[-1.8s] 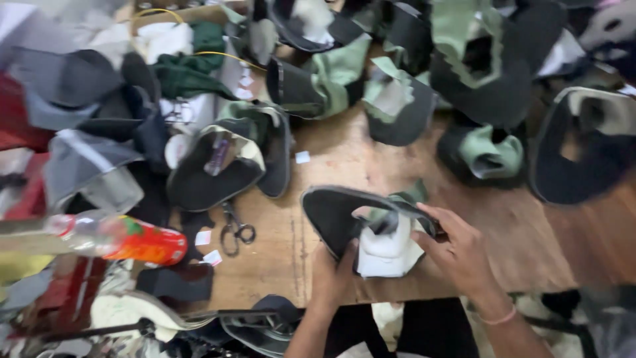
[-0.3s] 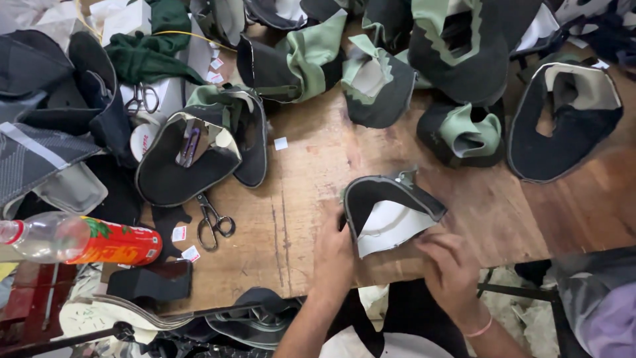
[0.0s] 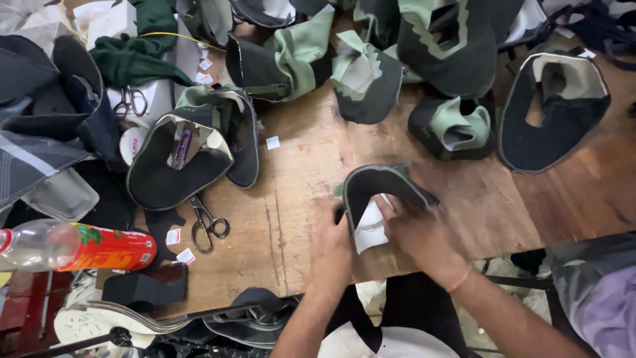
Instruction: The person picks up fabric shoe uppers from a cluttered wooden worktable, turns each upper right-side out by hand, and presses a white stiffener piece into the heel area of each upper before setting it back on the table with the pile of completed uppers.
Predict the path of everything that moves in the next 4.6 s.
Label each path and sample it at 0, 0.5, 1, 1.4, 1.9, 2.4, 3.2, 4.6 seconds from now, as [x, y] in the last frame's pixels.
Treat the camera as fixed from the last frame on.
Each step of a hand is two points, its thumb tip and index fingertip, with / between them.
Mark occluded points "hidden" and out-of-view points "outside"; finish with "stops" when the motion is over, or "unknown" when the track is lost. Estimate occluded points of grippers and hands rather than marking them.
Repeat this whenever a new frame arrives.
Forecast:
black and green shoe upper: [383, 199] [383, 197] [407, 225] [394, 211] [416, 224] [400, 197] [338, 168] [342, 180]
left hand: [347, 228]/[355, 203] [354, 240]/[360, 211] [361, 231]/[344, 209] [332, 213]/[329, 193] [375, 191]/[354, 167] [446, 229]/[439, 223] [367, 165]/[361, 162] [360, 210]/[362, 199]
right hand: [394, 225]/[380, 201] [370, 236]/[369, 208] [377, 235]/[375, 213] [385, 242]/[374, 213] [380, 237]/[376, 209] [388, 206]/[384, 190] [360, 224]/[359, 200] [350, 231]/[360, 206]

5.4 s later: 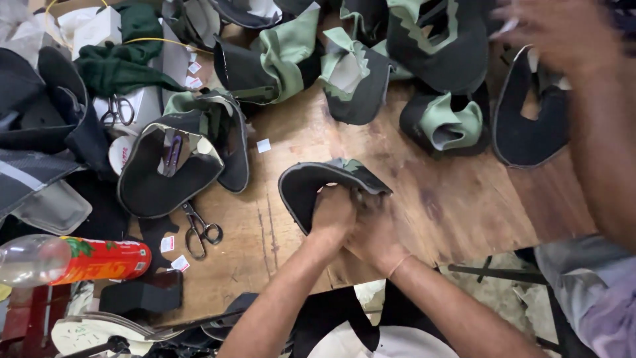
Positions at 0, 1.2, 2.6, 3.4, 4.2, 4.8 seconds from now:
black and green shoe upper: [331, 184] [336, 190] [336, 185] [361, 224] [351, 221] [351, 210]
left hand: [352, 194]/[349, 197] [351, 207]/[352, 202] [345, 230]/[346, 212] [371, 263]/[375, 234] [356, 246]/[357, 211] [370, 239]/[360, 200]
right hand: [342, 231]/[345, 206] [336, 251]/[347, 216] [350, 205]/[343, 193] [413, 235]/[413, 232] [346, 265]/[346, 211] [388, 233]/[391, 206]

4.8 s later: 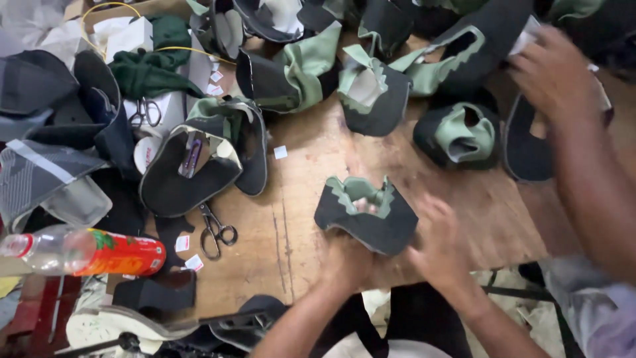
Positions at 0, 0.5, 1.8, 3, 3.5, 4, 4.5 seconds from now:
black and green shoe upper: [366, 214] [360, 216] [371, 190] [362, 206] [380, 188] [384, 181] [385, 200]
left hand: [383, 243]/[375, 203] [398, 228]/[362, 192] [359, 192]/[351, 187] [352, 203]/[350, 200] [366, 205]/[367, 194] [367, 239]/[362, 226] [390, 251]/[374, 223]
right hand: [404, 236]/[407, 210] [398, 286]/[399, 274] [372, 231]/[366, 201] [361, 237]/[361, 213] [394, 197]/[387, 187] [389, 202]/[375, 199] [386, 223]/[375, 212]

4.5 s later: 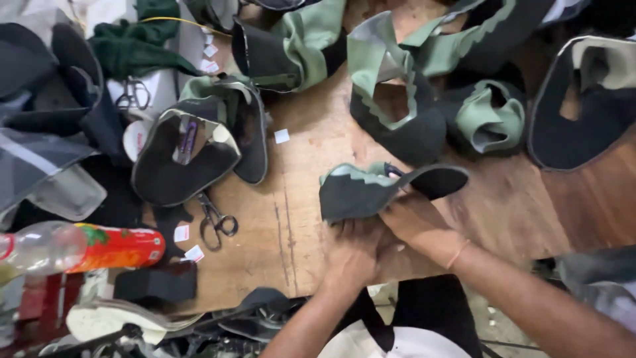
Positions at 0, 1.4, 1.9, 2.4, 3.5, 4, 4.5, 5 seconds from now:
black and green shoe upper: [388, 189] [355, 193] [339, 207] [340, 201] [332, 191] [332, 187] [337, 186] [343, 193]
left hand: [391, 242]/[375, 213] [367, 204]/[367, 195] [339, 209]/[337, 191] [345, 201]/[345, 185] [357, 183]/[347, 167] [356, 177]/[347, 176] [356, 185]/[351, 171] [360, 193]/[365, 181]
right hand: [388, 213]/[376, 201] [376, 228]/[375, 210] [373, 234]/[372, 221] [369, 206]/[373, 196] [376, 198]/[377, 194] [360, 208]/[364, 196] [371, 202]/[377, 183] [373, 193]/[378, 193]

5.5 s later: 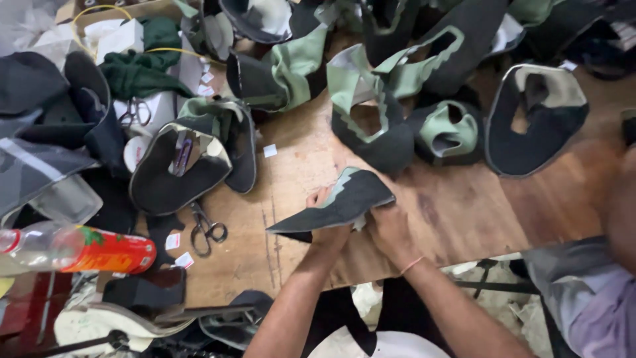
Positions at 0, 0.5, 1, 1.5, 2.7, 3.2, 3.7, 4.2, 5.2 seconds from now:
black and green shoe upper: [336, 204] [334, 206] [329, 212] [335, 201] [319, 204] [320, 211] [315, 207] [352, 213] [367, 245]
left hand: [351, 202]/[349, 188] [349, 206]/[351, 188] [350, 219]/[352, 196] [345, 215]/[341, 198] [327, 202]/[324, 190] [321, 211]/[321, 199] [324, 234]/[320, 213] [357, 289]/[332, 267] [347, 274]/[343, 253]
right hand: [367, 214]/[363, 200] [366, 210]/[369, 205] [363, 221]/[363, 221] [358, 232]/[363, 209] [350, 227]/[345, 213] [339, 232]/[335, 211] [335, 239]/[332, 216] [364, 227]/[354, 213] [351, 253]/[347, 227]

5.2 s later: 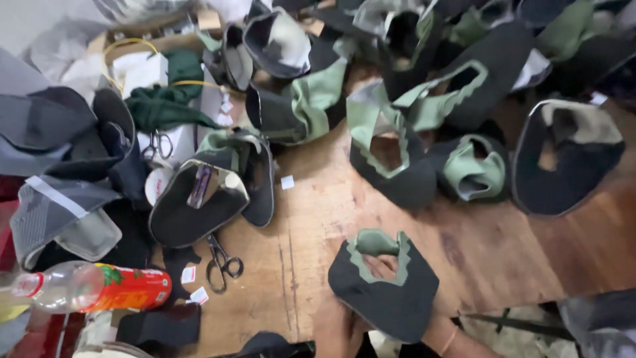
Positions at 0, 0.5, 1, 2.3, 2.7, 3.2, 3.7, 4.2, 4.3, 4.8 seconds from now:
black and green shoe upper: [390, 147] [390, 147] [379, 154] [399, 253] [413, 293] [429, 274] [390, 262] [363, 218] [354, 216] [352, 203]
right hand: [367, 290]/[363, 261] [435, 280]/[437, 254] [408, 204]/[402, 172] [418, 281]/[428, 272] [390, 289]/[377, 260] [382, 288]/[376, 254] [359, 288]/[360, 250] [363, 266]/[369, 245] [364, 265]/[368, 254] [361, 264]/[367, 248]

